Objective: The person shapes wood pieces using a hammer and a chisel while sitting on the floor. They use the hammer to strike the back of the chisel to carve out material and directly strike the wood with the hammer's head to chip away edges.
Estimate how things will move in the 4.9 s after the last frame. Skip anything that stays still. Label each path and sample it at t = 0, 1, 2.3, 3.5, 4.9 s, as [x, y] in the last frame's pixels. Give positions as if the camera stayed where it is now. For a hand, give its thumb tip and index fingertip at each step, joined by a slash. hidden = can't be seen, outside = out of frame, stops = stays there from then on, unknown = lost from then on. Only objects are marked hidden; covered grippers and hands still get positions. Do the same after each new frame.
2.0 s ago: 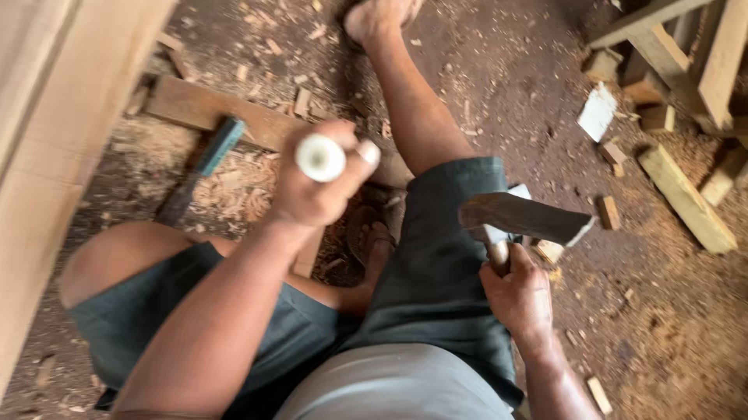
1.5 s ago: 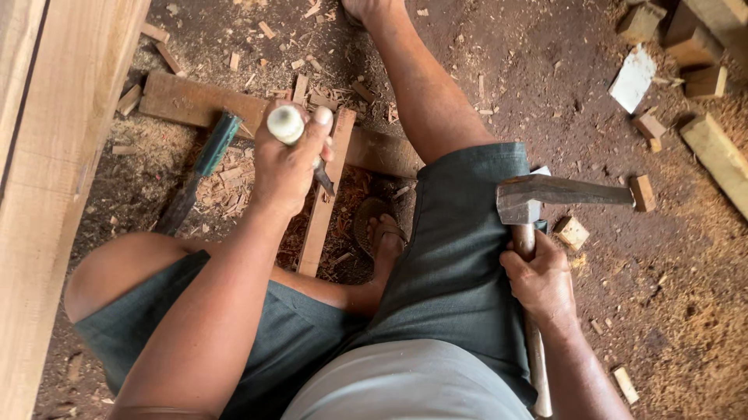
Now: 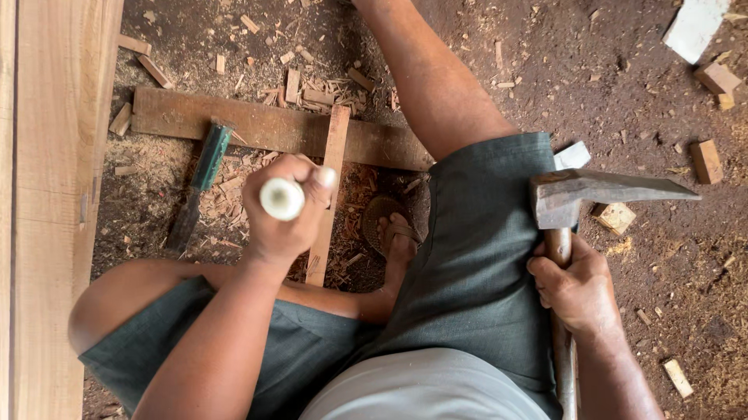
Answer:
axe-like hammer with wooden handle: [559, 210] [443, 214] [553, 219] [510, 225] [365, 185]
white-handled chisel: [283, 199] [324, 193] [269, 172] [287, 165] [319, 197]
left hand: [326, 176]/[317, 193] [356, 186]/[348, 185] [313, 152]/[309, 175] [328, 150]/[316, 174] [353, 180]/[351, 165]
right hand: [534, 264]/[540, 255] [434, 268]/[447, 255] [533, 261]/[538, 250] [497, 272]/[515, 271] [420, 235]/[428, 201]

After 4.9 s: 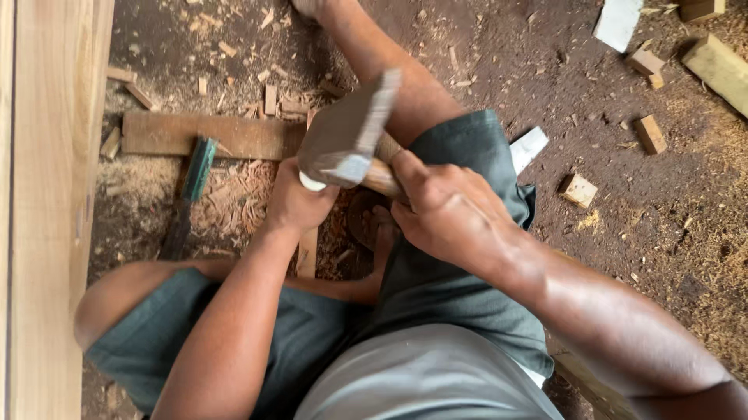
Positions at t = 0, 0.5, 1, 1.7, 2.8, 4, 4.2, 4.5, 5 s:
axe-like hammer with wooden handle: [348, 157] [356, 168] [348, 179] [548, 173] [525, 166] [384, 177] [468, 195] [474, 182] [464, 181]
white-handled chisel: [311, 182] hidden hidden [224, 69] [244, 111] [317, 147] [285, 151] [290, 151] [331, 92]
left hand: [341, 165]/[339, 150] [348, 163]/[345, 135] [343, 174]/[340, 160] [295, 127]/[292, 157] [340, 148]/[326, 170] [321, 143]/[320, 151] [308, 127]/[304, 149] [308, 127]/[308, 142] [334, 94]/[332, 99]
right hand: [402, 200]/[406, 168] [393, 200]/[398, 181] [398, 214]/[403, 194] [535, 219]/[540, 218] [517, 206]/[525, 204] [422, 227]/[424, 205] [476, 239]/[487, 224] [478, 232]/[486, 219] [475, 232]/[481, 217]

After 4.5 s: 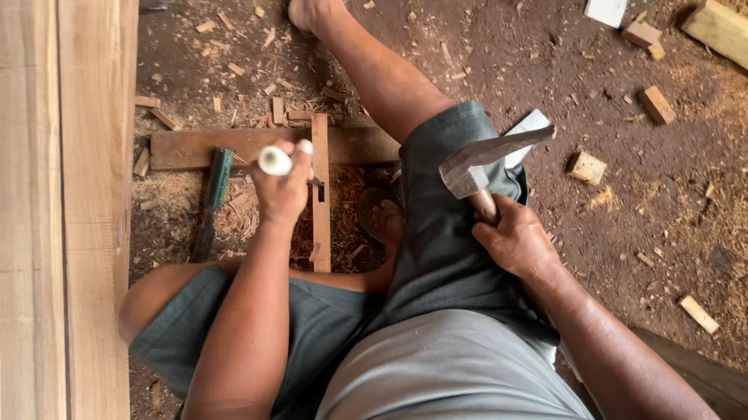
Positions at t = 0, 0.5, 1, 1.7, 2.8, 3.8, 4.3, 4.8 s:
axe-like hammer with wooden handle: [467, 177] [458, 177] [466, 173] [480, 168] [475, 163] [475, 163] [467, 164] [465, 163]
white-handled chisel: [277, 163] [315, 108] [257, 170] [280, 240] [255, 213] stops
green-handled chisel: [213, 198] [213, 198] [213, 198] [213, 198] [213, 198] [222, 168] [199, 128] [245, 163]
narrow wood piece with mortise: [320, 194] [320, 194] [320, 194] [307, 183] [311, 193] [312, 186] stops
left hand: [304, 145]/[305, 159] [326, 112]/[325, 117] [265, 172]/[255, 174] [329, 209]/[278, 202] [309, 188]/[305, 171] [226, 183]/[215, 180] [236, 107]/[237, 118] [271, 140]/[265, 144]

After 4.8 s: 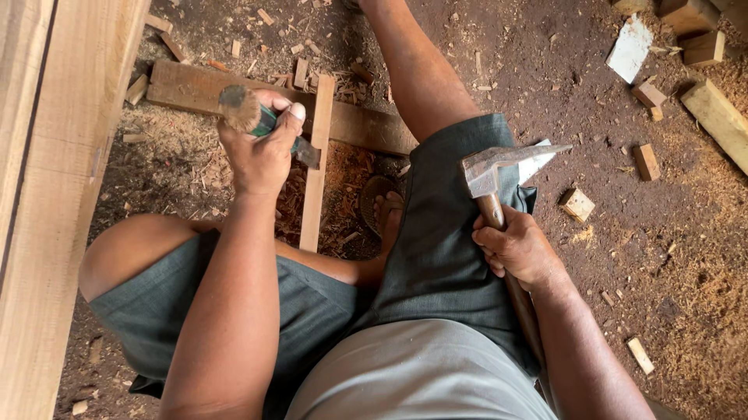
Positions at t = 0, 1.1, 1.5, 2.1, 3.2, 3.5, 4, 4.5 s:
green-handled chisel: [267, 124] [261, 94] [263, 129] [269, 130] [270, 127] [272, 138] [267, 119] [278, 101]
left hand: [293, 105]/[285, 108] [279, 97]/[261, 77] [281, 108]/[272, 115] [299, 109]/[289, 121] [295, 105]/[283, 113] [294, 115]/[283, 123] [293, 99]/[272, 100] [306, 91]/[286, 86]

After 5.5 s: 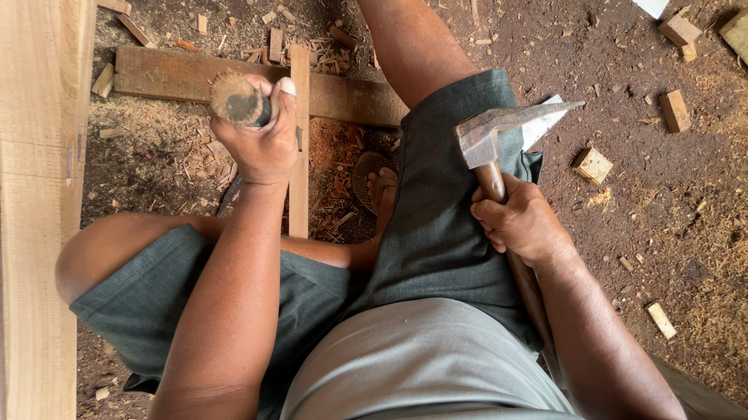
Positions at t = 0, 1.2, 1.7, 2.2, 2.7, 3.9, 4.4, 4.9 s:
axe-like hammer with wooden handle: [480, 148] [316, 102] [531, 145] [514, 137] [515, 135] [259, 79] [296, 89] [440, 126]
green-handled chisel: [249, 107] [298, 115] [208, 109] [233, 97] [235, 90] [265, 122] [247, 108] [230, 94]
left hand: [284, 86]/[271, 90] [348, 127]/[338, 95] [237, 86]/[232, 94] [271, 76]/[267, 91] [270, 67]/[268, 84] [308, 105]/[285, 89] [334, 104]/[331, 95] [268, 86]/[260, 103]
right hand: [475, 209]/[477, 202] [383, 153]/[383, 121] [518, 196]/[523, 189] [505, 193]/[512, 186] [506, 193]/[510, 185] [338, 132]/[340, 95] [359, 137]/[363, 103] [438, 184]/[452, 165]

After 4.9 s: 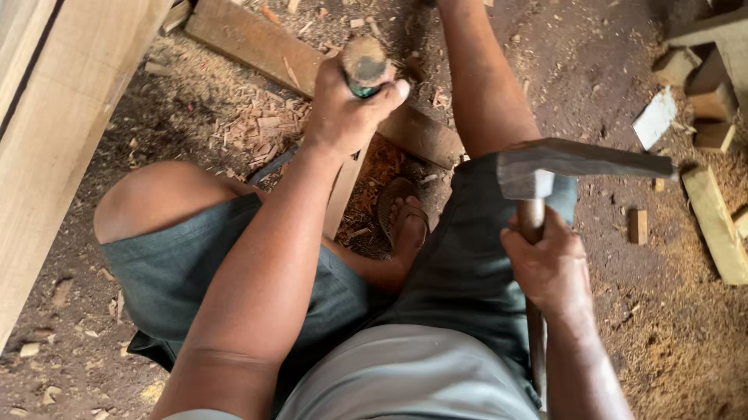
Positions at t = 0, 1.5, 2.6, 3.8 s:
axe-like hammer with wooden handle: [527, 181] [493, 185] [477, 187] [461, 135]
green-handled chisel: [363, 75] [348, 134] [358, 162] hidden
left hand: [405, 84]/[387, 95] [383, 130]/[375, 131] [395, 155]/[386, 148] [428, 114]/[423, 121]
right hand: [508, 229]/[520, 216] [484, 235]/[494, 223] [476, 238]/[485, 227] [465, 198]/[482, 161]

